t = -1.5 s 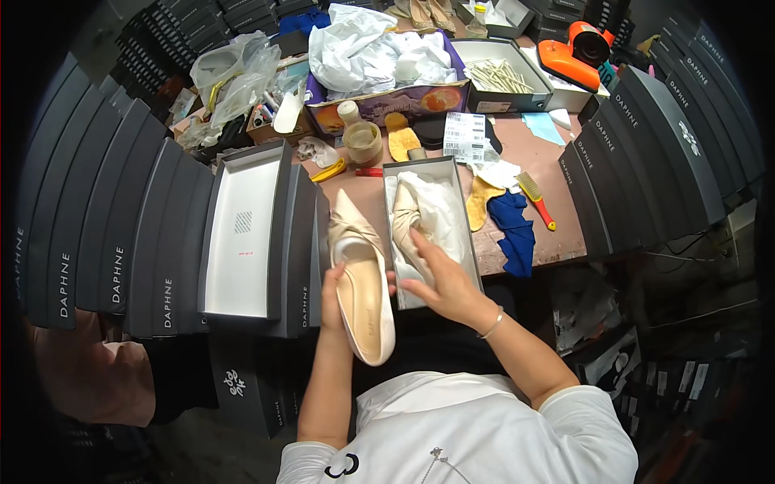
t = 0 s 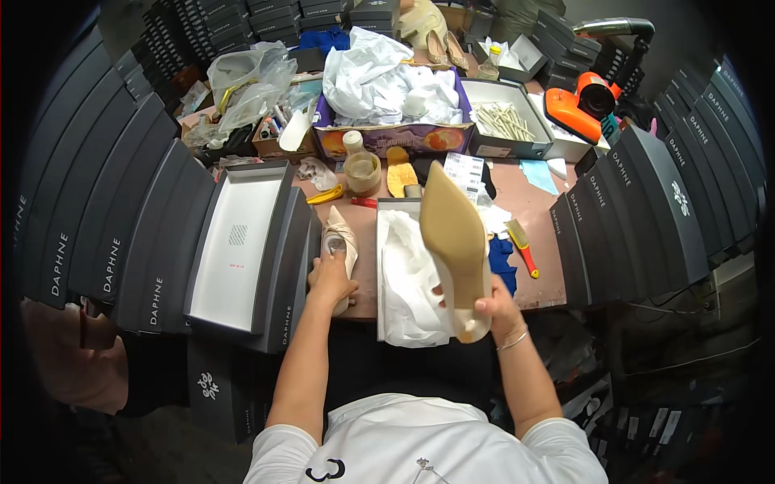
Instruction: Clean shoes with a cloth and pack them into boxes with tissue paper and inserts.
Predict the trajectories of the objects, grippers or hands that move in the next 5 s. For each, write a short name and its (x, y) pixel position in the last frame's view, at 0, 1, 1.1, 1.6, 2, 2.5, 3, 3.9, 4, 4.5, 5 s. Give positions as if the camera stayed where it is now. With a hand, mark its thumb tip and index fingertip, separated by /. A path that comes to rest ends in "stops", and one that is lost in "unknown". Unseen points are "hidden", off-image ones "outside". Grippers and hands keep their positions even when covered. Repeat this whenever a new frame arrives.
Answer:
beige satin high-heeled shoe: (340, 252) (368, 324) (372, 326) (375, 336) (379, 343) (370, 358) (380, 363) (354, 351) (355, 353) (341, 352) (344, 336)
beige satin high-heeled shoe: (457, 248) (403, 267) stops
yellow and white cleaning cloth pad: (469, 239) (469, 239) (466, 248) (498, 248) (411, 306) (404, 334) (394, 313) (405, 340) (406, 354) (410, 345) (393, 239)
left hand: (351, 284)/(338, 257) (336, 313)/(387, 317) (343, 312)/(392, 318) (356, 317)/(397, 327) (354, 313)/(401, 319) (353, 328)/(399, 326) (358, 331)/(394, 329) (315, 333)/(363, 304) (318, 334)/(372, 314) (301, 333)/(360, 311) (314, 315)/(365, 305)
right hand: (475, 305)/(449, 270) (438, 259)/(450, 237) (465, 225)/(489, 213) (503, 231)/(499, 218) (420, 322)/(419, 304) (397, 336)/(407, 304) (391, 313)/(397, 311) (390, 313)/(386, 305) (385, 330)/(377, 325) (395, 333)/(388, 309) (384, 231)/(377, 192)

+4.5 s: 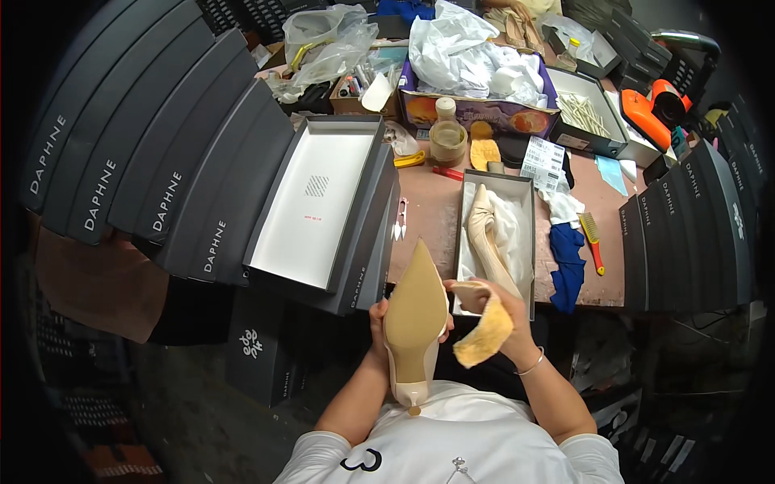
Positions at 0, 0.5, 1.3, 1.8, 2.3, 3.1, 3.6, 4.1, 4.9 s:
beige satin high-heeled shoe: (415, 323) (420, 310) (427, 312) (425, 313) (423, 326) (418, 344) (415, 348) (428, 333) (428, 228)
beige satin high-heeled shoe: (486, 242) (486, 242) (486, 242) (486, 242) (486, 242) (486, 242) (486, 242) (486, 242) (454, 270)
yellow and white cleaning cloth pad: (483, 324) (480, 206) (491, 128) (481, 122) (447, 336) (434, 355) (441, 333) (486, 296) (528, 282)
left hand: (378, 298)/(439, 282) (391, 281)/(442, 276) (409, 284)/(451, 276) (407, 274)/(443, 267) (407, 283)/(445, 282) (401, 301)/(443, 299) (403, 304)/(442, 308) (414, 298)/(453, 291) (392, 230)/(467, 207)
right hand: (474, 309)/(469, 284) (477, 202)/(475, 161) (500, 112)/(506, 90) (477, 120)/(479, 90) (456, 328)/(440, 310) (426, 347)/(420, 335) (444, 314)/(445, 302) (485, 279)/(488, 263) (499, 289)/(494, 266)

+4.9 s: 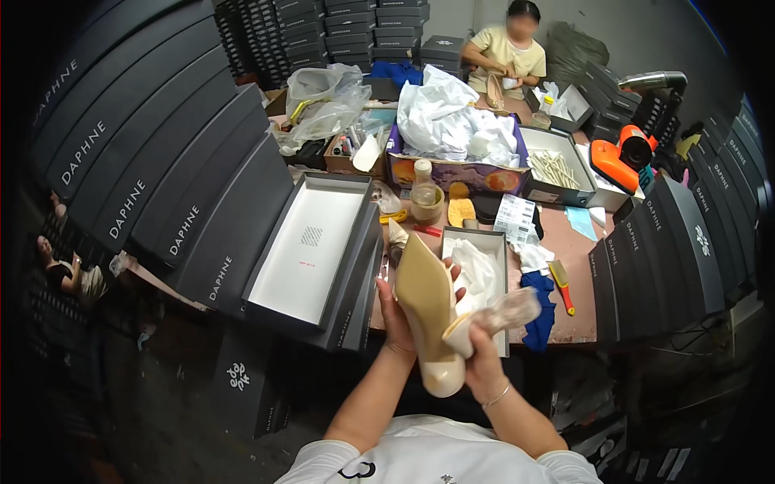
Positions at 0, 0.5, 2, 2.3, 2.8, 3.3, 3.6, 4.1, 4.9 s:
beige satin high-heeled shoe: (427, 312) (405, 387) (401, 381) (402, 382) (401, 380) (420, 370) (425, 377) (413, 382) (409, 377)
yellow and white cleaning cloth pad: (494, 319) (439, 368) (428, 414) (430, 404) (413, 410) (671, 359) hidden (433, 403) (422, 405)
left hand: (373, 277)/(439, 257) (402, 343)/(429, 338) (386, 344)/(419, 349) (394, 345)/(423, 348) (391, 341)/(426, 345) (422, 327)/(454, 342) (429, 326)/(453, 336) (409, 339)/(444, 350) (402, 337)/(431, 338)
right hand: (469, 327)/(463, 308) (446, 346)/(440, 330) (435, 400)/(428, 390) (437, 388)/(430, 379) (415, 402)/(414, 390) (694, 351)/(696, 345) unknown

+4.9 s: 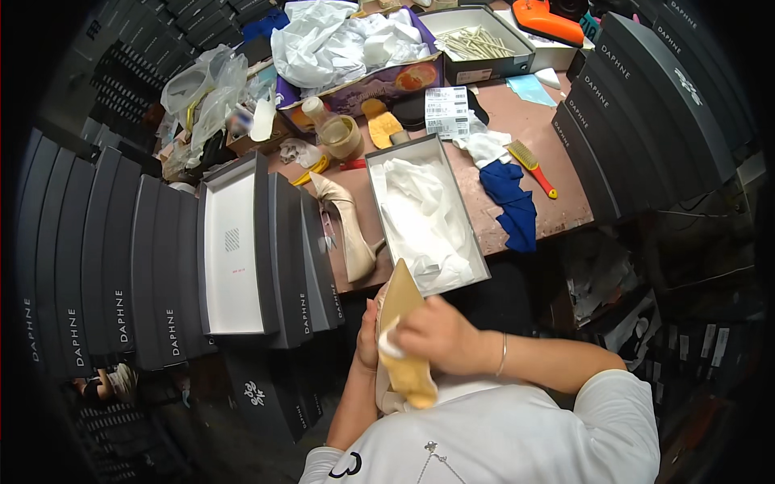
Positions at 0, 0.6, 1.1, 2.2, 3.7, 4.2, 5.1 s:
beige satin high-heeled shoe: (349, 227) (349, 227) (349, 227) (385, 276) (351, 293) (323, 232) (334, 239)
beige satin high-heeled shoe: (395, 333) (397, 347) (380, 251) (442, 261) (419, 263) (362, 230) (369, 224)
yellow and white cleaning cloth pad: (408, 369) (420, 323) (482, 149) stops
left hand: (366, 297)/(401, 284) (364, 293)/(415, 293) (318, 221)/(374, 200) (369, 292)/(401, 272) (361, 280)/(379, 267) (344, 222)/(335, 226) (366, 286)/(346, 266)
right hand: (406, 337)/(400, 329) (423, 288)/(418, 280) (412, 309)/(399, 284) (469, 282)/(433, 282) (448, 309)/(420, 294) (447, 290)/(442, 263) (434, 167)/(434, 145)

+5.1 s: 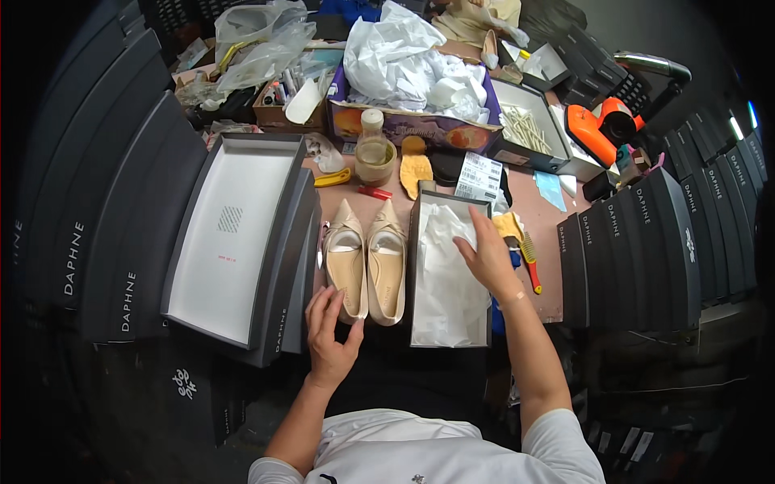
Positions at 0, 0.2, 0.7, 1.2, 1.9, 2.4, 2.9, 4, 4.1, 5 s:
beige satin high-heeled shoe: (386, 263) (386, 263) (386, 263) (386, 263) (540, 328) (480, 311) (452, 304) (567, 280) stops
white tissue shoe bag: (448, 269) (454, 271) (439, 360) (292, 405) (424, 226) (428, 257) (412, 261) (567, 280) stops
white tissue shoe bag: hidden hidden (474, 289) (474, 289) (474, 289) (474, 289) (474, 289) (474, 289) (474, 289) (401, 333)
left hand: (358, 319)/(346, 293) (389, 334)/(379, 304) (381, 320)/(398, 309) (246, 418)/(240, 395) (402, 211)/(396, 210) (376, 272)/(376, 264) (416, 284)/(415, 271) (431, 330)/(432, 317) (432, 329)/(433, 316) (359, 323)/(366, 311)
right hand: (460, 233)/(469, 213) (468, 222)/(468, 219) (425, 376)/(417, 372) (398, 328)/(412, 292) (597, 400)/(589, 368) (536, 346)/(506, 316) (530, 334)/(487, 307) (455, 266)/(461, 243) (447, 261)/(452, 242) (404, 371)/(411, 348)

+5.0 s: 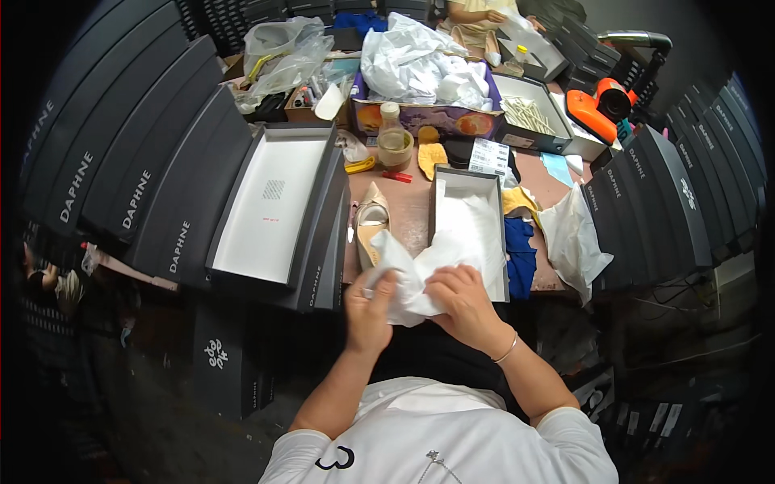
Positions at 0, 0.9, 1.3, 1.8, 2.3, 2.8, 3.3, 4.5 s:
beige satin high-heeled shoe: (372, 224) (372, 224) (370, 231) (512, 216) (474, 264) (453, 269) (455, 242) (567, 274)
open grey shoebox: (469, 232) (469, 232) (469, 232) (469, 232) (469, 232) (469, 232) (469, 232) (456, 241)
white tissue shoe bag: (418, 272) (398, 299) (374, 356) (405, 245) (426, 232) (404, 245) (449, 234) (563, 278)
left hand: (381, 271)/(388, 262) (370, 316)/(371, 297) (345, 370)/(346, 360) (386, 226)/(380, 220) (391, 287)/(384, 278) (407, 257)/(415, 239) (466, 330)/(483, 311) (480, 219)/(485, 201)
right hand: (425, 319)/(430, 295) (420, 279)/(420, 294) (382, 287)/(385, 254) (551, 271)/(534, 235) (487, 315)/(483, 286) (527, 280)/(476, 278) (460, 268)/(443, 248) (549, 314)/(547, 292)

